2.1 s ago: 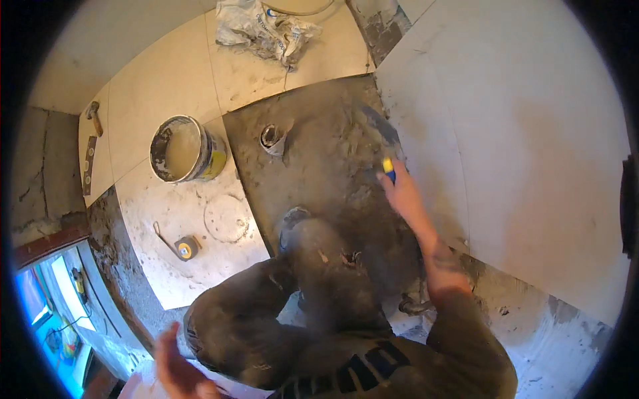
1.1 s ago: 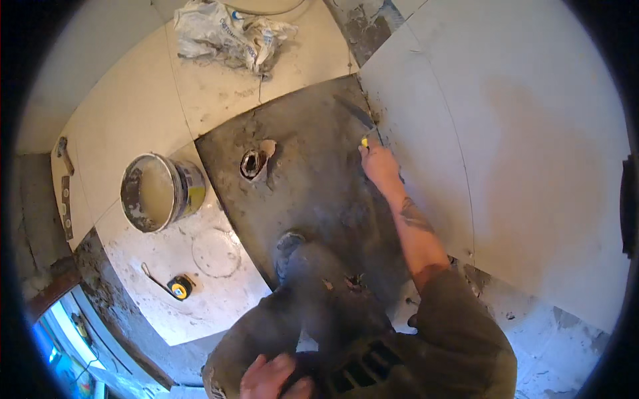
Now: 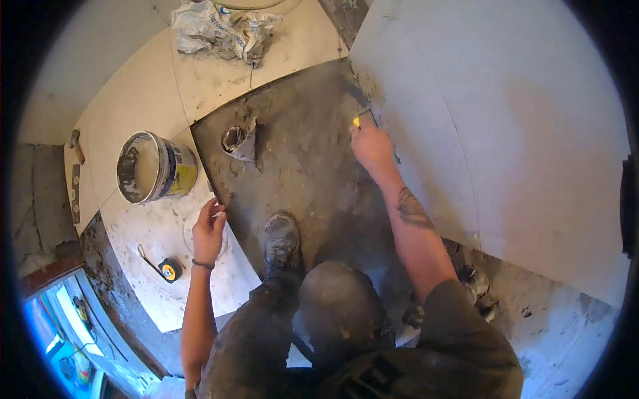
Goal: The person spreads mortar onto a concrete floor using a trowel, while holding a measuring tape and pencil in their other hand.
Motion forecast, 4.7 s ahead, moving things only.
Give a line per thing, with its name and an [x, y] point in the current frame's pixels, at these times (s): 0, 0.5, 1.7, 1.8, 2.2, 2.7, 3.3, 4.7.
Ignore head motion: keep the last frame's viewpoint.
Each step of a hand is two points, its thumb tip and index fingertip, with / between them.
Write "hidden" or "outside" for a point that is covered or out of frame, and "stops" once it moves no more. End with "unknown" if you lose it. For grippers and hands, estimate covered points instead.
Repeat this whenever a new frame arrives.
trowel with yellow and blue handle: [359, 101] [351, 96] [363, 91] [361, 89] [356, 94] [360, 103] [352, 86] [322, 104]
left hand: [224, 213]/[217, 197] [224, 230]/[214, 214] [214, 241]/[202, 220] [216, 238]/[207, 222] [212, 230]/[211, 225] [210, 227]/[212, 222] [206, 236]/[209, 231] [210, 234]/[210, 227]
right hand: [353, 118]/[362, 116] [348, 121]/[356, 117] [352, 113]/[359, 108] [356, 114]/[363, 108] [343, 116]/[348, 109] [352, 130]/[361, 124] [348, 110]/[355, 105] [327, 129]/[331, 120]

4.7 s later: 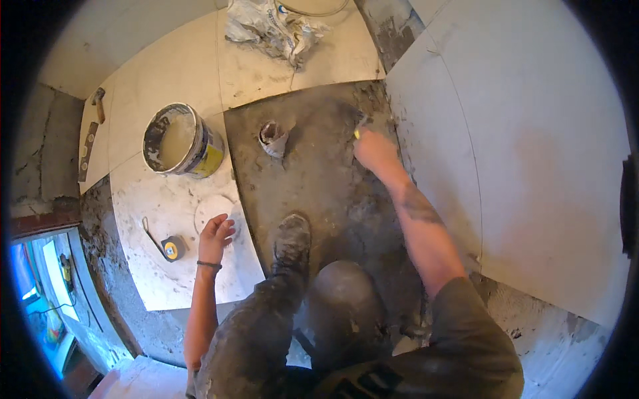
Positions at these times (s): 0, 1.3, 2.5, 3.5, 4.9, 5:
trowel with yellow and blue handle: [357, 119] [369, 129] [377, 117] [356, 115] [318, 127] [314, 123]
right hand: [358, 143]/[362, 135] [371, 153]/[376, 143] [371, 139]/[377, 134] [355, 140]/[360, 131] [320, 150]/[325, 144] [319, 149]/[324, 143]

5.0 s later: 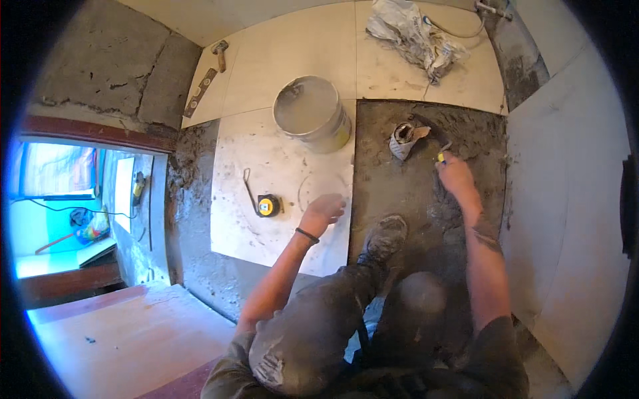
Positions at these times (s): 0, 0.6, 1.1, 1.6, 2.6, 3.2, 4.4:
trowel with yellow and blue handle: [440, 139] [472, 182] [486, 180] [496, 178] [506, 163] [507, 164] [492, 225]
left hand: [338, 199]/[339, 192] outside/[399, 383] [372, 392]/[389, 359] [380, 390]/[400, 358] outside/[413, 368] [395, 398]/[425, 365] outside
right hand: [439, 164]/[444, 160] [462, 200]/[467, 194] [466, 193]/[470, 191] [480, 189]/[479, 191] [489, 177]/[496, 172] [492, 180]/[494, 178] [483, 241]/[487, 246]

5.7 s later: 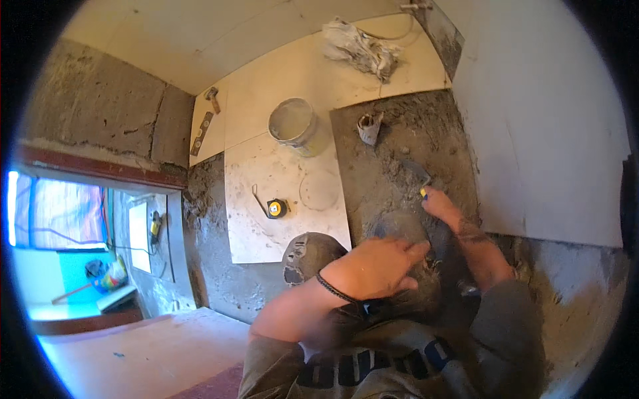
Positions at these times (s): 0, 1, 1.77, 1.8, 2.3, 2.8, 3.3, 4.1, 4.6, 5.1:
trowel with yellow and blue handle: [421, 177] [417, 157] [409, 142] [416, 146] [432, 176] [418, 179] [421, 161] [416, 155] [423, 147] [442, 211]
left hand: [411, 279]/[421, 242] [407, 303]/[423, 261] [398, 308]/[421, 273] [398, 308]/[421, 272] [397, 307]/[418, 265] [394, 307]/[415, 269] [387, 301]/[404, 259] [391, 306]/[412, 263] [390, 308]/[415, 267] [393, 294]/[414, 253]
right hand: [425, 198]/[428, 187] [425, 181]/[427, 170] [420, 166]/[419, 153] [422, 169]/[421, 156] [438, 201]/[440, 199] [423, 197]/[425, 185] [421, 183]/[422, 182] [418, 169]/[419, 174] [422, 167]/[427, 167] [452, 220]/[457, 214]

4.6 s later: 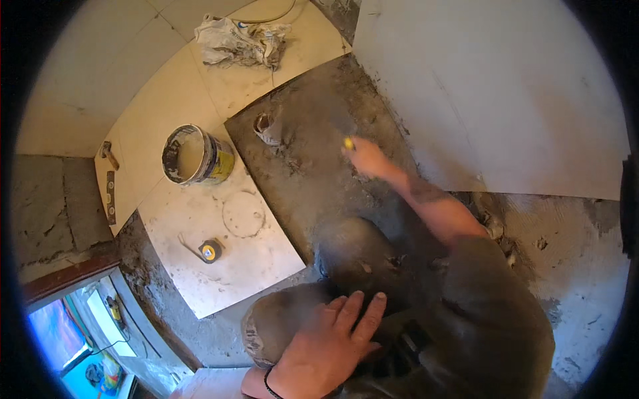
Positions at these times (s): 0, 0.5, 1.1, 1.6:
trowel with yellow and blue handle: [339, 128] [383, 188] [369, 140] [382, 140]
left hand: [378, 345]/[388, 298] [374, 330]/[379, 281] [383, 319]/[381, 274] [386, 338]/[395, 292]
right hand: [345, 150]/[349, 147] [397, 194]/[399, 185] [370, 153]/[374, 158] [379, 158]/[388, 158]

